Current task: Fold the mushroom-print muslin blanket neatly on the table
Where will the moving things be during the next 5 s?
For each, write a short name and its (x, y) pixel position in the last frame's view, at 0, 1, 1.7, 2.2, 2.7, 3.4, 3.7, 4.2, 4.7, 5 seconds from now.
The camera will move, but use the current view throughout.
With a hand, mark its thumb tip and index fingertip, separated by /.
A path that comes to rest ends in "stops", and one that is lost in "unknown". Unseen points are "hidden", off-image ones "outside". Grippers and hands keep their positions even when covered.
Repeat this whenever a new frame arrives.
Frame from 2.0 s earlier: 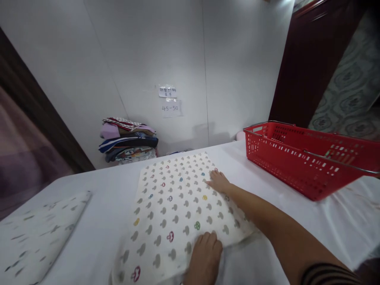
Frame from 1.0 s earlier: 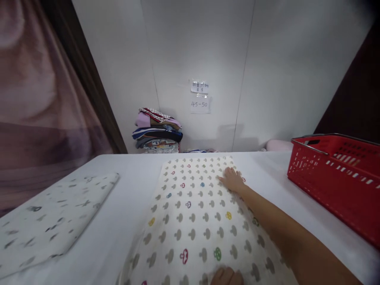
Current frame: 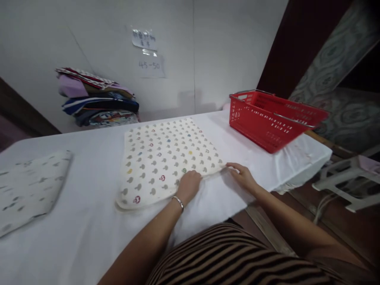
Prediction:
left hand: (200, 179)/(198, 181) (199, 175)/(198, 178) (198, 173)/(197, 178) (202, 176)/(208, 172) (210, 172)/(215, 171) (213, 169)/(213, 170) (213, 169)/(213, 171) (213, 167)/(213, 171) (214, 170)/(215, 172) (212, 169)/(214, 167)
right hand: (230, 170)/(226, 166) (228, 169)/(221, 166) (226, 167)/(221, 165) (227, 165)/(223, 165) (226, 163)/(223, 165) (223, 166)/(219, 165) (222, 167)/(221, 167) (218, 168)/(218, 168) (221, 166)/(220, 168) (226, 164)/(224, 160)

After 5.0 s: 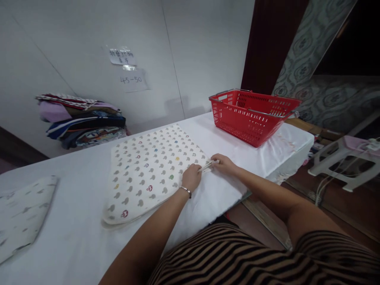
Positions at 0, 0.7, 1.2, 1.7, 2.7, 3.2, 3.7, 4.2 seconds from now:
left hand: (199, 171)/(201, 170) (199, 171)/(202, 166) (201, 174)/(207, 168) (202, 173)/(207, 169) (201, 176)/(203, 176) (201, 176)/(204, 175) (175, 193)/(180, 189) (173, 191)/(177, 187)
right hand: (212, 165)/(210, 161) (211, 168)/(214, 167) (214, 167)/(213, 163) (213, 165)/(212, 161) (215, 167)/(215, 165) (207, 173)/(205, 175) (206, 173)/(206, 175) (209, 177)/(207, 175)

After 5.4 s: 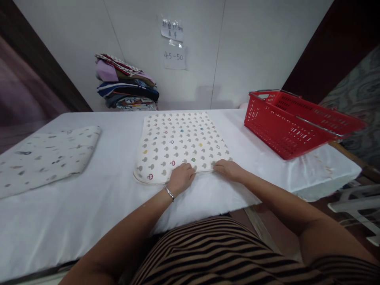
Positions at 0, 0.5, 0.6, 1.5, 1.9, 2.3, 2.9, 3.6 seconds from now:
left hand: (194, 173)/(193, 175) (194, 172)/(193, 173) (193, 171)/(192, 172) (191, 176)/(192, 179) (189, 174)/(191, 176) (189, 175)/(190, 177) (188, 176)/(191, 177) (186, 176)/(191, 176)
right hand: (218, 170)/(213, 171) (220, 169)/(216, 169) (221, 167)/(217, 168) (222, 170)/(219, 171) (222, 169)/(218, 169) (222, 169)/(218, 168) (227, 167)/(220, 164) (228, 168)/(222, 168)

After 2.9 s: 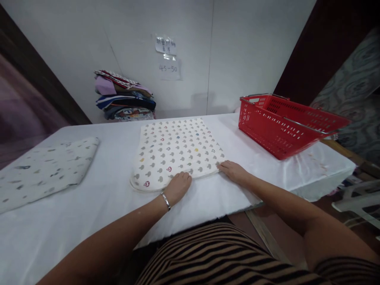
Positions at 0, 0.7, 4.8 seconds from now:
mushroom-print muslin blanket: (176, 148) (177, 149) (178, 157)
right hand: (223, 170)/(216, 168) (224, 171)/(219, 172) (191, 126)/(195, 124)

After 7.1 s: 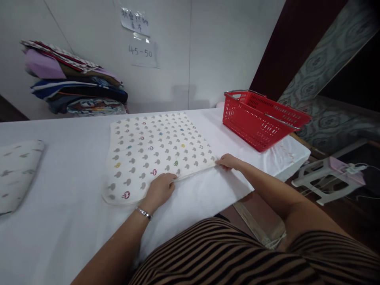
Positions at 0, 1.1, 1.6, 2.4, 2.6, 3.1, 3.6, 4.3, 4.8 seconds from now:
mushroom-print muslin blanket: (156, 148) (162, 147) (162, 147) (169, 148) (170, 148) (172, 150) stops
left hand: (170, 184)/(176, 179) (184, 184)/(187, 182) (188, 179)/(187, 182) (173, 192)/(174, 192) (132, 200)/(136, 197) (121, 196)/(120, 201) (123, 198)/(122, 201) stops
right hand: (215, 163)/(221, 166) (225, 163)/(225, 161) (221, 162)/(218, 163) (192, 182)/(188, 183) (172, 190)/(169, 193) (130, 201)/(135, 204) (132, 197)/(134, 204) (129, 200)/(134, 203) (125, 204)/(131, 204)

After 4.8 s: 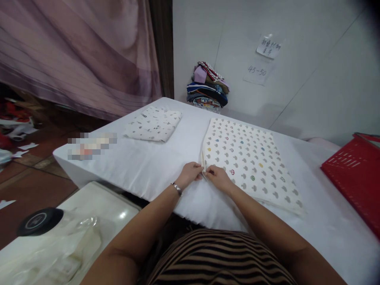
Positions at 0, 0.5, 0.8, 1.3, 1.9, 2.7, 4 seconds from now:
left hand: (203, 168)/(202, 169) (203, 168)/(202, 168) (204, 167)/(202, 169) (204, 166)/(202, 169) (198, 168)/(197, 170) (223, 183)/(221, 182) (236, 189)/(233, 188)
right hand: (205, 173)/(207, 176) (205, 173)/(207, 176) (206, 173)/(207, 177) (205, 174)/(205, 177) (209, 182)/(207, 183) (260, 199)/(253, 195) (254, 195)/(250, 194)

